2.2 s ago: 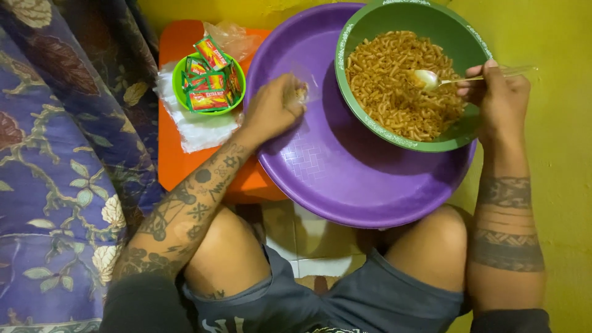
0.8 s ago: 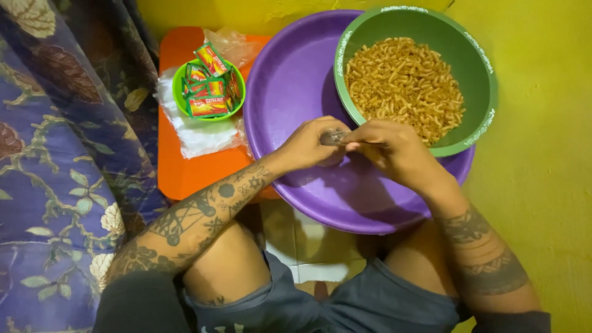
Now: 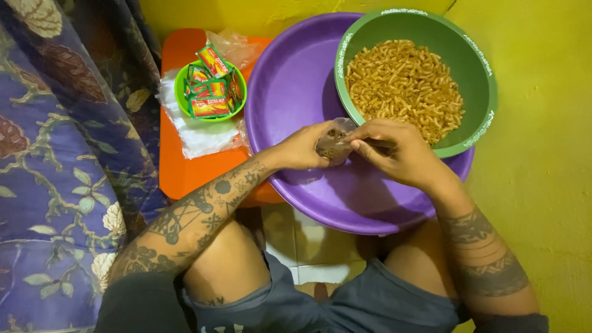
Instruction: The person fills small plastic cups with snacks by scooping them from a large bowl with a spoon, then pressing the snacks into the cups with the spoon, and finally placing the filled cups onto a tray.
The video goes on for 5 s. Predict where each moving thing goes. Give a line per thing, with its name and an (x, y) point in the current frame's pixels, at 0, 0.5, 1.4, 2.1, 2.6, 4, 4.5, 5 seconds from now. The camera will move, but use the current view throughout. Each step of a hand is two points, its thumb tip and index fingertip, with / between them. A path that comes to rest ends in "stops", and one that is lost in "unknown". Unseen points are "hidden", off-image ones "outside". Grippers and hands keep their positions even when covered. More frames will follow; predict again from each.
right hand: (355, 145)/(351, 143) (358, 145)/(354, 140) (351, 147)/(345, 141) (357, 143)/(348, 136) (353, 149)/(343, 142) (350, 143)/(341, 141) (356, 142)/(344, 139) (351, 145)/(339, 142)

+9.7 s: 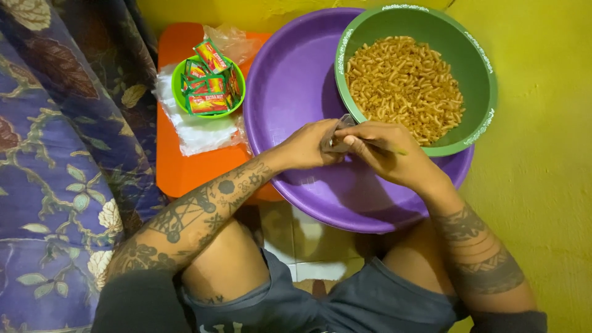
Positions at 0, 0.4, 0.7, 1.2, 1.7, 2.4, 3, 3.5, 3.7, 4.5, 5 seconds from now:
small clear plastic snack pouch: (334, 137) (334, 137) (333, 137) (334, 135) (334, 137) (338, 135) (325, 111) (327, 114) (328, 115) (329, 113) (338, 122)
metal spoon: (368, 142) (366, 143) (364, 146) (364, 149) (368, 140) (403, 109) (420, 99) (423, 100) (416, 103) (438, 87) (424, 93)
left hand: (340, 162)/(344, 136) (340, 161)/(345, 137) (339, 162)/(344, 138) (341, 162)/(345, 137) (340, 159)/(343, 138) (338, 158)/(345, 133) (329, 136)/(326, 114) (330, 138)/(330, 114) (330, 141)/(331, 115) (336, 139)/(335, 112) (341, 149)/(340, 123)
right hand: (348, 141)/(337, 137) (348, 142)/(335, 139) (344, 148)/(333, 142) (346, 148)/(334, 148) (349, 138)/(336, 133) (395, 98)/(378, 99) (417, 97)/(408, 104) (411, 103)/(409, 106) (399, 109)/(396, 111) (434, 78)/(420, 86) (420, 83)/(408, 85)

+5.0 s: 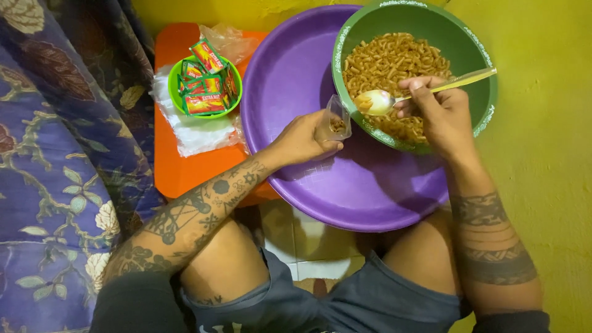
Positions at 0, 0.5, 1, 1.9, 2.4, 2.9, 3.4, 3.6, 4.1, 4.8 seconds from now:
small clear plastic snack pouch: (337, 122) (338, 135) (338, 134) (340, 132) (341, 133) (338, 135) (336, 136) (340, 134) (339, 136) (340, 139)
metal spoon: (422, 93) (367, 130) (367, 132) (375, 127) (373, 127) (368, 137) (366, 140) (373, 131) (371, 136) (374, 137)
left hand: (339, 149)/(339, 123) (343, 157)/(341, 132) stops
right hand: (418, 83)/(406, 85) (354, 133)/(350, 129) (356, 132)/(352, 127) (359, 129)/(350, 122) (360, 128)/(354, 123) (353, 139)/(344, 135) (350, 142)/(342, 138) (360, 132)/(351, 127) (353, 141)/(345, 134) (356, 140)/(347, 133)

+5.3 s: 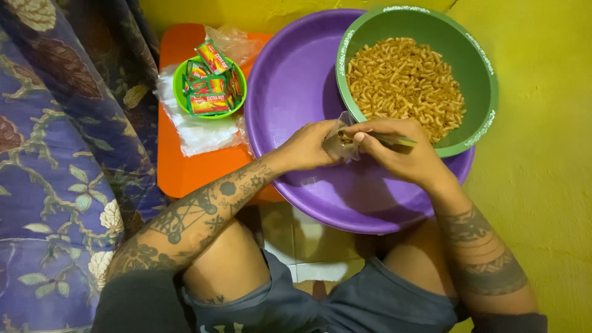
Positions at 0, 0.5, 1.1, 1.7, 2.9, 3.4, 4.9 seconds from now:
metal spoon: (377, 138) (372, 141) (374, 138) (370, 140) (370, 140) (367, 144) (377, 129)
right hand: (358, 139)/(348, 130) (354, 145)/(344, 137) (355, 141)/(345, 135) (352, 145)/(343, 139) (353, 142)/(343, 137) (352, 146)/(340, 140) (363, 128)/(356, 125)

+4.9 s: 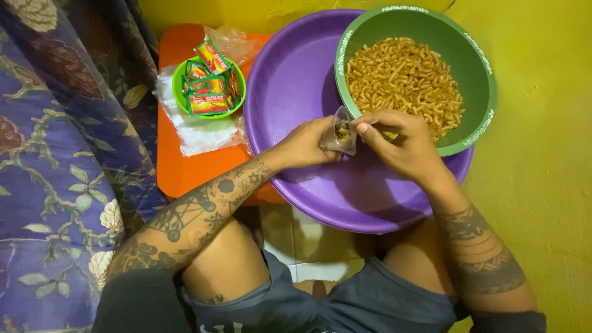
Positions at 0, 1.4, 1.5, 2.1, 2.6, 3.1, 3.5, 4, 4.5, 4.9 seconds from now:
small clear plastic snack pouch: (340, 134) (338, 136) (341, 135) (338, 136) (337, 142) (340, 140) (339, 141) (337, 130) (313, 102) (314, 102)
metal spoon: (376, 128) (369, 136) (376, 128) (370, 135) (367, 143) (373, 136) (373, 138) (403, 108) (409, 106) (449, 90)
left hand: (339, 160)/(342, 128) (337, 161)/(344, 129) (338, 162)/(342, 129) (337, 162)/(343, 130) (332, 165)/(347, 138) (338, 164)/(345, 135) (335, 161)/(348, 134) (335, 153)/(341, 127) (324, 126)/(318, 101) (319, 125)/(315, 101)
right hand: (362, 127)/(355, 124) (354, 136)/(347, 136) (361, 128)/(355, 127) (353, 140)/(345, 136) (350, 149)/(341, 144) (360, 137)/(351, 133) (361, 136)/(349, 133) (407, 97)/(394, 100) (403, 106)/(397, 103) (457, 89)/(454, 87)

